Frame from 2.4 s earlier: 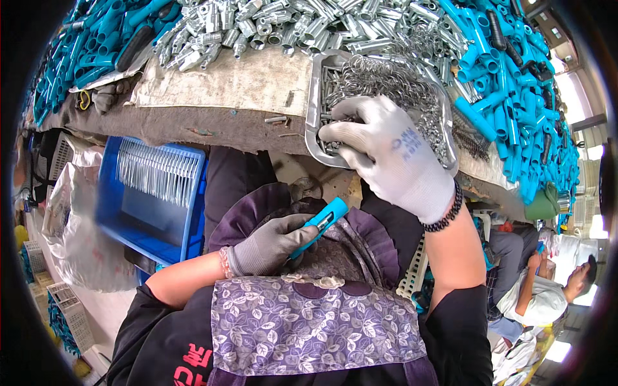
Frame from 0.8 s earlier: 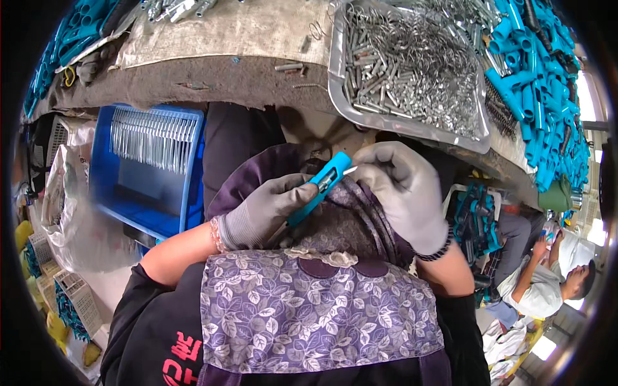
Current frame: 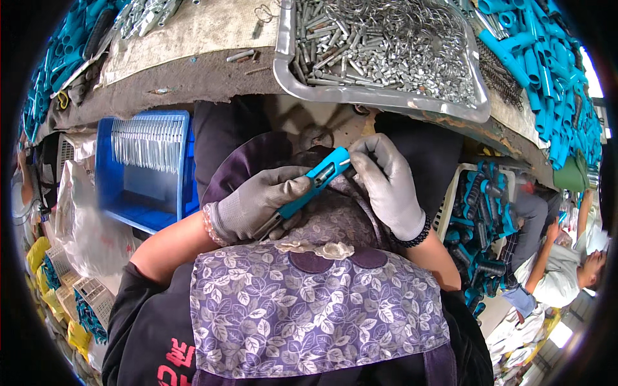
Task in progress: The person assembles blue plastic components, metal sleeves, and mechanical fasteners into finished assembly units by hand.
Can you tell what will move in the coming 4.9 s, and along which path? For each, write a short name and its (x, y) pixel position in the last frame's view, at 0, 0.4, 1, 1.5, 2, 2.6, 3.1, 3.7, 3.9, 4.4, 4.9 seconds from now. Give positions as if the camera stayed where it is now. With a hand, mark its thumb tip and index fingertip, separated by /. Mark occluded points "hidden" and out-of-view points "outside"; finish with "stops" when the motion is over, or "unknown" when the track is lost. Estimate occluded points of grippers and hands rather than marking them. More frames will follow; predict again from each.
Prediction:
blue slotted barrel with metal tube: (313, 183) (309, 185) (320, 187) (320, 173) (338, 163) (320, 166) (325, 164) (315, 177) (316, 175) (302, 169) (297, 176)
long steel pin: (345, 162) (321, 178) hidden hidden hidden hidden hidden hidden hidden hidden hidden
small steel stud: hidden hidden hidden hidden (432, 85) (331, 177) (328, 190) hidden hidden hidden hidden
small steel stud: hidden hidden hidden hidden hidden hidden hidden (428, 86) (442, 85) (402, 143) (308, 192)
left hand: (309, 175)/(317, 188) (306, 179)/(318, 188) (308, 209)/(319, 187) (304, 190)/(323, 150) (328, 195)/(345, 167) (299, 162)/(330, 151) (308, 174)/(327, 152) (303, 181)/(325, 175) (301, 177)/(326, 174) (273, 154)/(324, 161) (266, 146)/(320, 180)
right hand: (355, 156)/(353, 160) (334, 181)/(337, 178) (323, 202)/(324, 170) (461, 95)/(455, 87) (435, 86)/(440, 83) (351, 176)/(343, 162) (330, 177)/(341, 167) (441, 84)/(446, 83) (446, 86)/(449, 83) (414, 135)/(414, 121) (306, 198)/(317, 186)

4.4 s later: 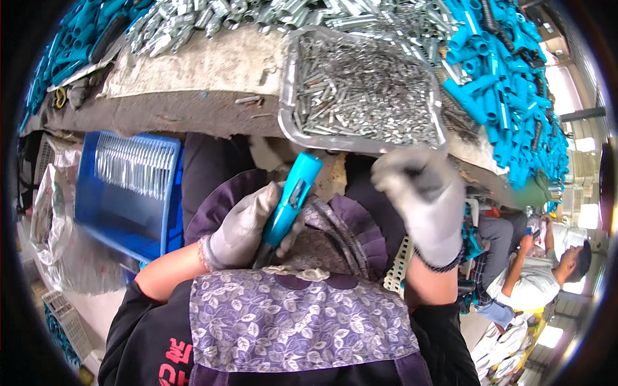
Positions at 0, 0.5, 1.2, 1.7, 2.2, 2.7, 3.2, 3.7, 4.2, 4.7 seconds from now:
blue slotted barrel with metal tube: (291, 201) (288, 206) (276, 134) (255, 118) (183, 38) (192, 59) (187, 53) (181, 58) (187, 59) (182, 50)
small steel stud: (376, 179) (298, 220) hidden hidden hidden hidden hidden hidden hidden hidden
black ribbed grip sleeve: hidden hidden hidden hidden hidden hidden outside (321, 24) stops
left hand: (270, 186)/(307, 195) (263, 179)/(306, 210) (249, 116)/(303, 130) (219, 102)/(270, 104) (167, 25)/(198, 45) (169, 59)/(206, 73) (165, 50)/(202, 59) (162, 56)/(195, 66) (159, 64)/(196, 76) (164, 46)/(198, 57)
right hand: (385, 173)/(385, 162) (297, 224)/(306, 215) (262, 230)/(261, 226) (262, 230)/(265, 209) outside outside outside outside outside outside

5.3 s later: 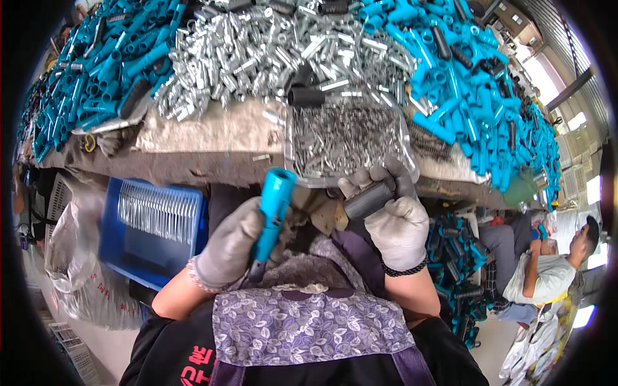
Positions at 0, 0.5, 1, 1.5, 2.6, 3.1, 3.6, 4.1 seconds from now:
blue slotted barrel with metal tube: (271, 214) (323, 258) (328, 278) (310, 268) (311, 274) (310, 273) (308, 276) (325, 237)
black ribbed grip sleeve: (368, 201) (387, 251) (354, 280) (331, 239) (331, 245) (330, 242) (325, 254) (330, 232)
left hand: (248, 215)/(283, 215) (317, 268)/(319, 263) (324, 288)/(329, 269) (300, 247)/(331, 262) (307, 245)/(325, 276) (309, 246)/(324, 272) (300, 257)/(331, 265) (334, 247)/(329, 241)
right hand: (395, 206)/(391, 156) (402, 255)/(403, 202) (334, 268)/(329, 246) (345, 235)/(332, 210) (343, 225)/(337, 219) (340, 234)/(337, 215) (340, 248)/(327, 229) (437, 161)/(436, 150)

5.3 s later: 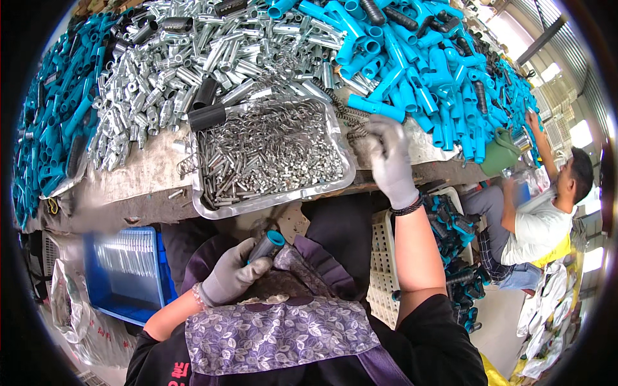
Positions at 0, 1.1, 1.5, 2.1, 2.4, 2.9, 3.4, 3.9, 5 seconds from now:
blue slotted barrel with metal tube: (262, 253) (260, 259) (232, 269) (217, 265) (217, 284) (228, 303) (233, 302) (236, 301) (234, 291)
black ribbed grip sleeve: (266, 248) (267, 254) (233, 260) (225, 256) (227, 275) (244, 296) (254, 297) (254, 298) (247, 291)
dark coil spring: (359, 133) (296, 245) (236, 238) (249, 234) (249, 257) hidden hidden hidden hidden
blue pistol-grip handle: hidden (370, 3) (363, 1) (255, 221) (248, 272) (227, 339) (277, 324) outside outside
left hand: (268, 260)/(271, 254) (272, 270)/(271, 253) (227, 274)/(243, 255) (241, 279)/(224, 243) (241, 294)/(226, 261) (256, 321)/(247, 300) (260, 315)/(247, 285) (251, 310)/(251, 278) (252, 297)/(259, 257)
right hand: (372, 139)/(369, 129) (286, 250)/(288, 218) (372, 16)/(386, 3) (328, 201)/(332, 147) (318, 252)/(309, 220) (319, 306)/(288, 288) (325, 295)/(319, 264) (305, 315)/(273, 280) (291, 328)/(251, 312)

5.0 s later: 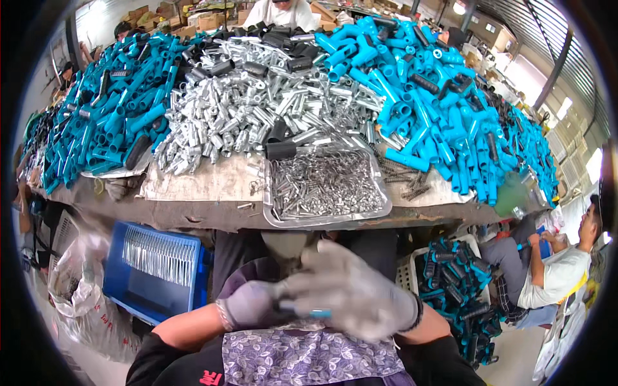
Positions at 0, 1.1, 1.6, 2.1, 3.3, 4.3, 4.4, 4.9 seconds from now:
blue slotted barrel with metal tube: (275, 303) (216, 315) (230, 278) (245, 292) (243, 279) (242, 269) (248, 279) (256, 294)
black ribbed grip sleeve: (288, 304) (198, 303) (199, 273) (211, 290) (210, 271) (207, 260) (204, 267) (209, 297)
blue pistol-grip handle: (322, 311) (142, 288) (170, 273) (185, 294) (169, 268) (168, 262) (145, 265) (161, 308)
silver metal nozzle: hidden (221, 158) (301, 285) (312, 291) (298, 290) (301, 282) (305, 289) (310, 285)
left hand: (291, 311)/(304, 276) (238, 327)/(241, 322) (258, 286)/(267, 270) (280, 300)/(279, 283) (273, 284)/(275, 277) (278, 275)/(281, 271) (283, 290)/(281, 278) (295, 293)/(291, 281)
right hand: (346, 306)/(314, 293) (240, 171)/(232, 161) (292, 299)/(298, 281) (308, 294)/(305, 283) (286, 302)/(295, 277) (288, 281)/(299, 273) (296, 272)/(294, 283) (297, 262)/(297, 284)

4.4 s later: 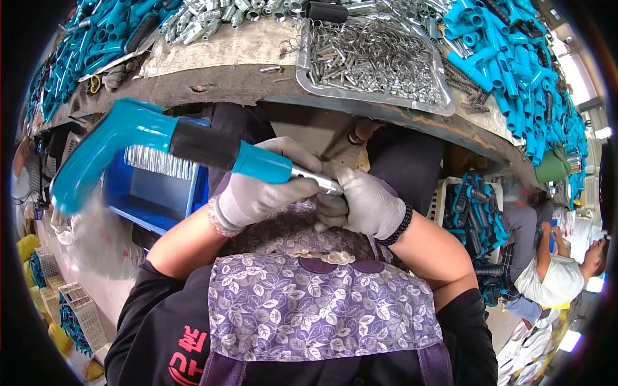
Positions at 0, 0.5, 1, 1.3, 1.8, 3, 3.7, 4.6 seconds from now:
blue slotted barrel with metal tube: (263, 163) (271, 182) (282, 190) (271, 150) (272, 134) (330, 159) hidden hidden
black ribbed grip sleeve: (206, 145) (204, 186) (213, 196) (224, 133) (224, 110) (358, 163) hidden hidden
blue pistol-grip handle: (108, 138) (109, 202) (105, 213) (151, 119) (145, 89) (414, 177) (377, 170) hidden
silver metal nozzle: (334, 186) (342, 181) (349, 184) (358, 186) (358, 180) hidden hidden hidden
left hand: (308, 182)/(307, 166) (325, 187)/(323, 170) (330, 184)/(334, 166) (319, 157)/(330, 158) (325, 144)/(338, 157) (316, 166)/(313, 158) (329, 120)/(332, 117) (366, 141)/(371, 132)
right hand: (327, 161)/(320, 177) (331, 147)/(326, 178) (342, 151)/(332, 171) (334, 191)/(362, 165) (331, 187)/(365, 165) (427, 166)/(396, 160) (368, 159)/(368, 158) (334, 159)/(333, 154)

